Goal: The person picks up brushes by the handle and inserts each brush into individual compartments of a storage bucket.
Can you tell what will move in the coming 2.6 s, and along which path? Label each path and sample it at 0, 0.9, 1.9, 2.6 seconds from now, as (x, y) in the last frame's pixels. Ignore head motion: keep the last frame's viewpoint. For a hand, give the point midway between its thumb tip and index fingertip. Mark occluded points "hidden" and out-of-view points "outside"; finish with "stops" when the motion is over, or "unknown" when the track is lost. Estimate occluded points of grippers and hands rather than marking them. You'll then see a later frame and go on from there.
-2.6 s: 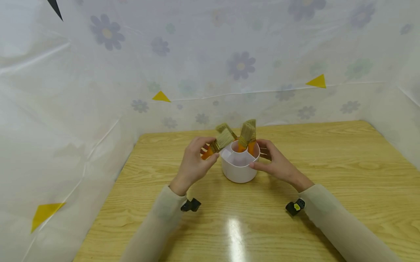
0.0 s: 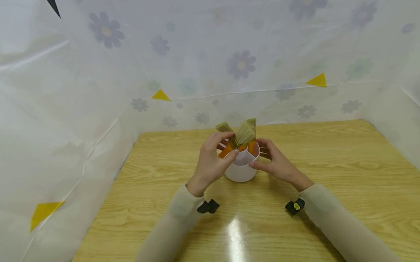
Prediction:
paintbrush with orange handle: (232, 145) (235, 138) (239, 131) hidden
left hand: (239, 143) (239, 137) (243, 131) unknown

